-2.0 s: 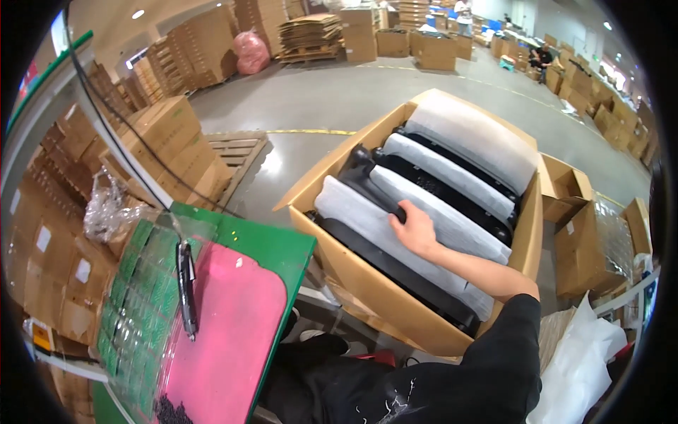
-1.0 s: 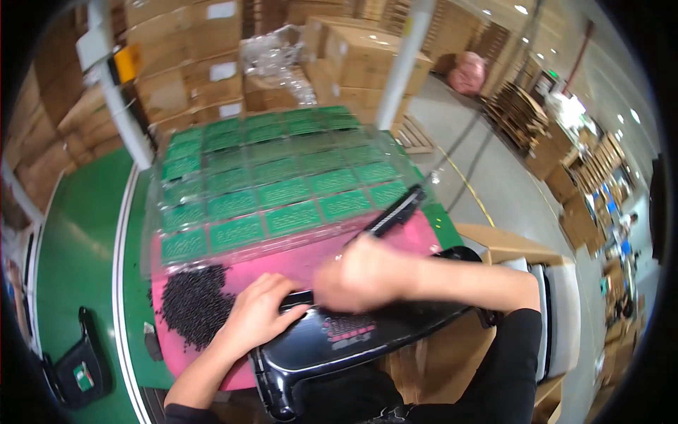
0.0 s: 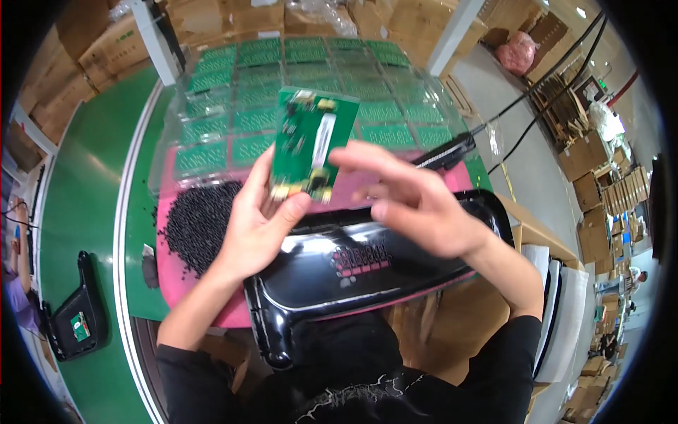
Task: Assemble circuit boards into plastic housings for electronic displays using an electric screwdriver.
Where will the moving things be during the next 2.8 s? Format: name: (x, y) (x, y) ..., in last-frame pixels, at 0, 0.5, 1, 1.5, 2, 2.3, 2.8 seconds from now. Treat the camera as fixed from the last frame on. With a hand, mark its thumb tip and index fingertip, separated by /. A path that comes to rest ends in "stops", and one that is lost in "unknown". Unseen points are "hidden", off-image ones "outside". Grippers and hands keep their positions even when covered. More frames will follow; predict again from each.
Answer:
green circuit board: (312, 145) (372, 318) (373, 284) (363, 257) stops
left hand: (313, 201)/(299, 153) (339, 332)/(362, 313) (338, 312)/(350, 260) (330, 288)/(335, 239) stops
right hand: (379, 211)/(345, 148) (415, 301)/(405, 291) (411, 304)/(409, 262) (398, 274)/(396, 232) stops

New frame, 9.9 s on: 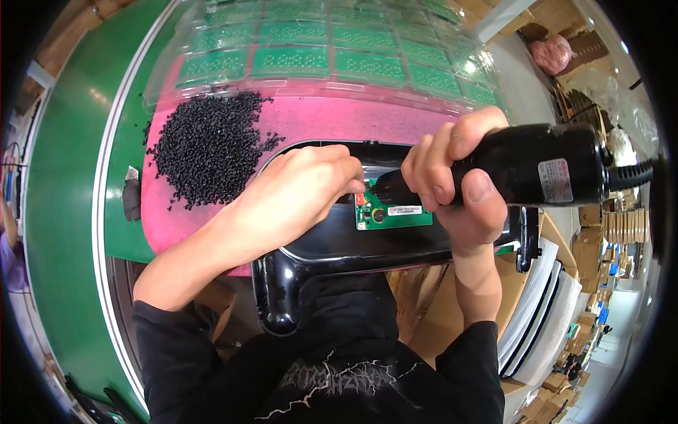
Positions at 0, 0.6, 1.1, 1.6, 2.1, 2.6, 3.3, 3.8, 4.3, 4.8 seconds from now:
black electric screwdriver: (496, 170) (484, 136) (519, 209) (521, 243) (518, 231) (491, 231) (478, 214) (531, 242) (545, 225) (534, 211)
left hand: (355, 189)/(349, 181) (357, 199)/(342, 189) (359, 211)/(351, 190) (362, 220)/(356, 201) (367, 200)/(365, 187) (368, 186)/(356, 179) (360, 212)/(355, 200) (358, 220)/(364, 206) (355, 216)/(369, 185) (351, 216)/(364, 199)
right hand: (464, 179)/(460, 134) (435, 186)/(405, 126) (564, 248)/(544, 175) (591, 313)/(593, 229) (554, 268)/(537, 202) (441, 282)/(449, 216) (427, 289)/(415, 225) (570, 297)/(549, 218) (548, 236)/(536, 191) (528, 222)/(518, 180)

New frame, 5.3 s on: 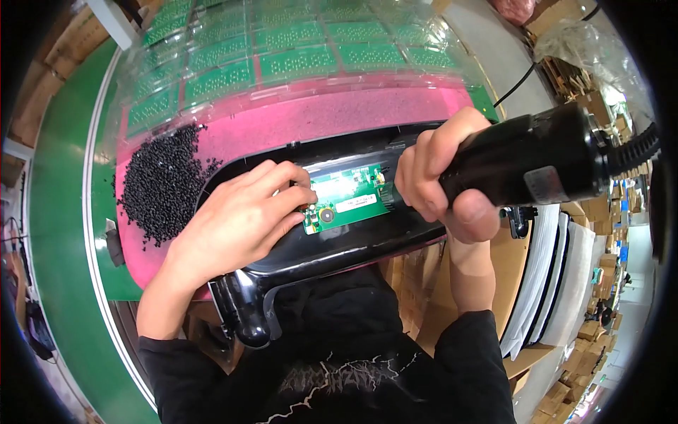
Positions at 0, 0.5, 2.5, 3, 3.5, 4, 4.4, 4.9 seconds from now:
black plastic display housing: (355, 204) (378, 198) hidden (73, 334) stops
green circuit board: (344, 198) (72, 333) stops
black electric screwdriver: (498, 164) (441, 80) stops
black plastic display housing: hidden (545, 300) (498, 284) (529, 231) (566, 209) (390, 191) (351, 181) (358, 188)
green circuit board: hidden hidden hidden hidden (132, 27) (132, 27) (132, 27) (138, 7)
left hand: (300, 219)/(308, 202) (252, 166)/(255, 149) (57, 218)/(56, 209) (112, 241)/(92, 207) (334, 251)/(352, 217) (307, 167)/(308, 129) (280, 164)/(285, 124) (281, 156)/(286, 134)
right hand: (456, 202)/(435, 147) (488, 72)/(473, 69) (509, 240)/(529, 227) (526, 243)/(541, 220) (593, 222)/(606, 189) (377, 130)/(334, 115) (195, 44)/(190, 40) (170, 33)/(169, 3)

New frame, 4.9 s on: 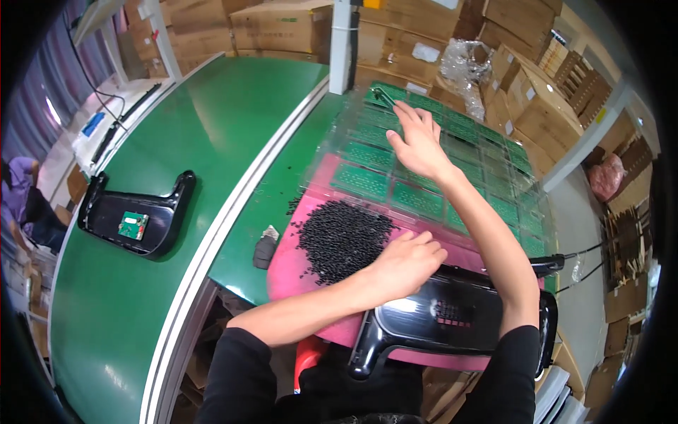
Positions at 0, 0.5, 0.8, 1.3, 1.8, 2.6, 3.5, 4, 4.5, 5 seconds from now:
black plastic display housing: (456, 314) (443, 319) stops
green circuit board: (386, 100) (482, 266) (439, 372) (435, 372) (450, 358) (451, 331) (450, 307) stops
left hand: (420, 271)/(431, 260) (459, 291)/(472, 265) (402, 378)/(441, 370) (403, 376)/(433, 374) (420, 356)/(436, 357) (430, 329)/(437, 327) (399, 326)/(425, 289) (397, 325)/(423, 288) unknown
right hand: (391, 138)/(398, 111) (476, 327)/(492, 271) (452, 379)/(464, 367) (443, 385)/(449, 362) (467, 370)/(483, 357) (453, 365)/(485, 329) (462, 339)/(475, 310) (463, 338)/(473, 311) unknown

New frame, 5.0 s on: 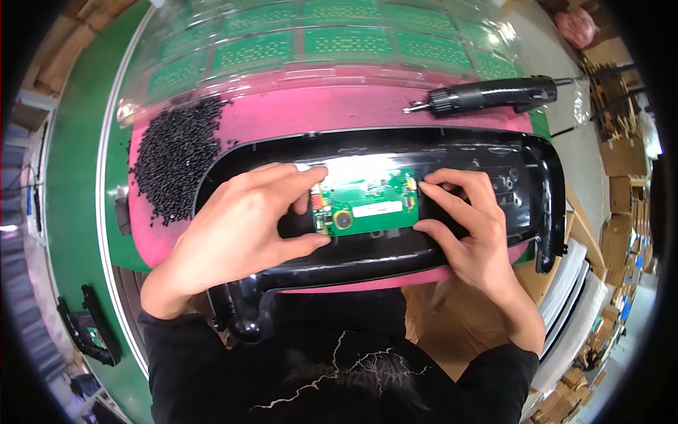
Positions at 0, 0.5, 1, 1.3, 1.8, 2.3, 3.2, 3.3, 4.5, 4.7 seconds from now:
black electric screwdriver: (492, 95) (492, 95) (492, 95) (497, 65) (534, 109) (513, 186) (504, 238) (505, 241) (541, 213) (536, 209)
green circuit board: (367, 204) (351, 197) (357, 213) (357, 213) (357, 213) (357, 213) (357, 213) (357, 213) (366, 205) (366, 205)
left hand: (308, 237)/(326, 171) (308, 228)/(318, 163) (226, 119)/(215, 97) (213, 141)/(209, 125) (213, 125)/(213, 111) (304, 171)/(293, 162) (315, 194)/(314, 179) (313, 193)/(314, 181) (324, 222)/(319, 214) (325, 223)/(321, 214)
right hand: (426, 227)/(427, 188) (422, 223)/(424, 182) (547, 122)/(557, 86) (529, 41)/(568, 39) (589, 68)/(556, 24) (600, 179)/(579, 111) (572, 267)/(575, 154) (576, 262)/(576, 152) (551, 185)/(549, 110) (546, 185)/(545, 113)

